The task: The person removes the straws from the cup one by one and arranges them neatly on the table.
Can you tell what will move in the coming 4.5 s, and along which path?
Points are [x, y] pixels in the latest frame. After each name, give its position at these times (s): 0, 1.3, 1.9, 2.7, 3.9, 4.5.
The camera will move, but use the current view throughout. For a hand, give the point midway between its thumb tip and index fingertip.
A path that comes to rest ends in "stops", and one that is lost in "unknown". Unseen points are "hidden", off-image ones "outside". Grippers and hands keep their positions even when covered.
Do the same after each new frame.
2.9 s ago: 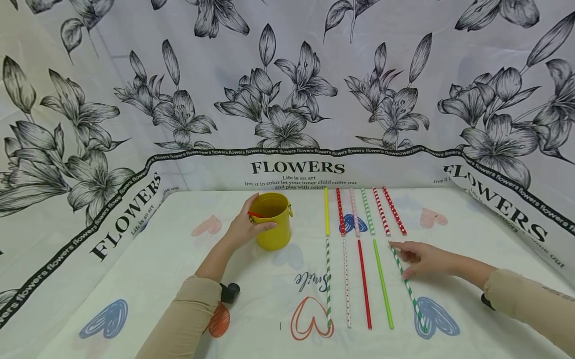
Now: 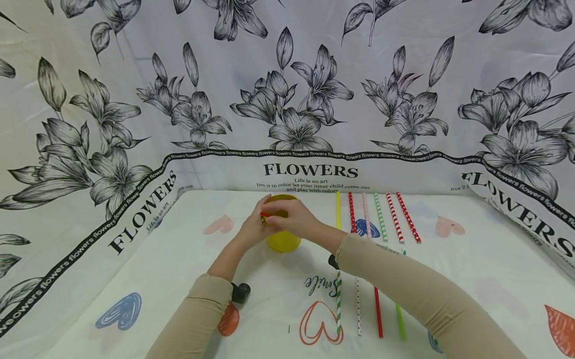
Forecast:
solid red straw: [264, 215] [298, 208] [379, 212] [423, 236] [437, 289] [437, 295]
right hand: [257, 215] [307, 189] [373, 176] [408, 201] [419, 261] [421, 272]

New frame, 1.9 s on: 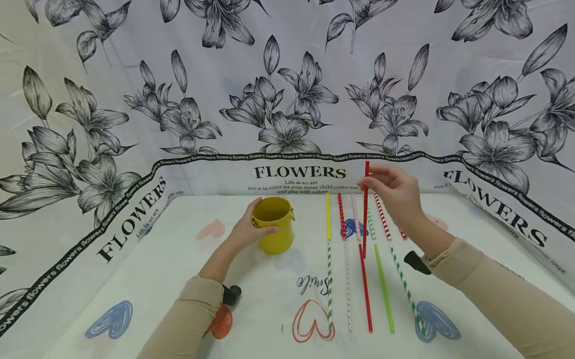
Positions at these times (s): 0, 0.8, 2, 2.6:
solid red straw: [366, 210] [407, 232] [423, 283] [423, 288]
right hand: [358, 176] [392, 198] [405, 257] [407, 267]

